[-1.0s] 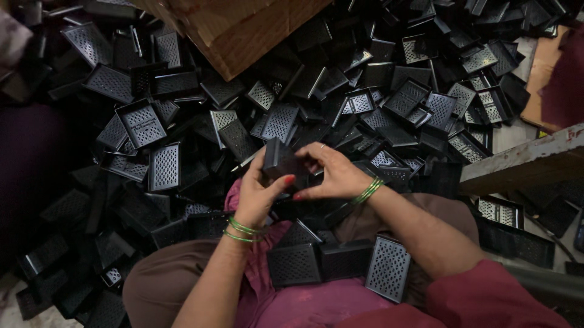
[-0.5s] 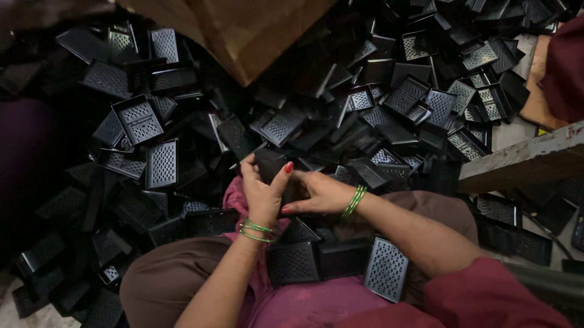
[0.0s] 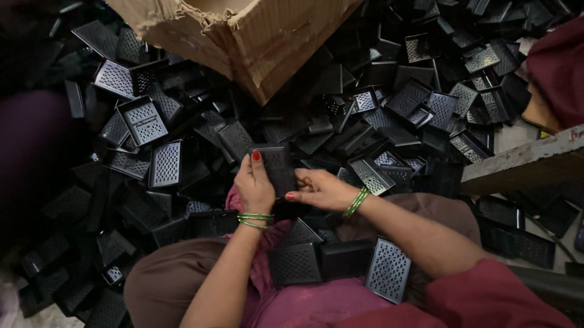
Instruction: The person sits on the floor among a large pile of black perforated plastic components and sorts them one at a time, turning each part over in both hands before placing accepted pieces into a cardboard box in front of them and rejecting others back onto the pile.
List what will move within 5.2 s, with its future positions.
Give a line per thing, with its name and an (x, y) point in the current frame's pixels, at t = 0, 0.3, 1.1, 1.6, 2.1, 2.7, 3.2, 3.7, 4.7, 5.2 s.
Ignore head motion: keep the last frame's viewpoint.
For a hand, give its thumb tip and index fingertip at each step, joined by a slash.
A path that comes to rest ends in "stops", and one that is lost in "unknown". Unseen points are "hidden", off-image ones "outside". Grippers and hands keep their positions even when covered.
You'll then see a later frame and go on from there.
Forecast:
stack of black plastic trays: (276, 169) (277, 167) (280, 168) (296, 155) hidden hidden hidden hidden hidden hidden
black perforated plastic tray: (295, 264) (295, 264) (295, 264) (295, 264) (295, 264) (295, 264) (299, 256) (281, 205) (352, 217) (354, 203)
dark black plastic tray: (346, 260) (346, 260) (346, 260) (346, 260) (346, 260) (346, 260) (332, 273) (318, 255) (304, 264) (310, 263)
shiny perforated plastic tray: (389, 271) (389, 271) (389, 271) (389, 271) (389, 271) (393, 284) (342, 274) hidden hidden hidden
left hand: (257, 153)/(265, 162) (262, 156)/(266, 162) (263, 155)/(262, 157) (261, 153)/(269, 160) (297, 243)/(289, 214) (305, 275)/(297, 229) (305, 281)/(295, 236) (279, 200)/(282, 183) (359, 207)/(365, 204) (358, 188)/(366, 184)
right hand: (288, 199)/(304, 192) (291, 193)/(291, 176) (301, 185)/(291, 167) (307, 159)/(308, 151) (375, 32)/outside (406, 293)/(410, 244) (341, 296)/(342, 254) (326, 292)/(336, 254) (310, 291)/(318, 257) (314, 290)/(319, 259)

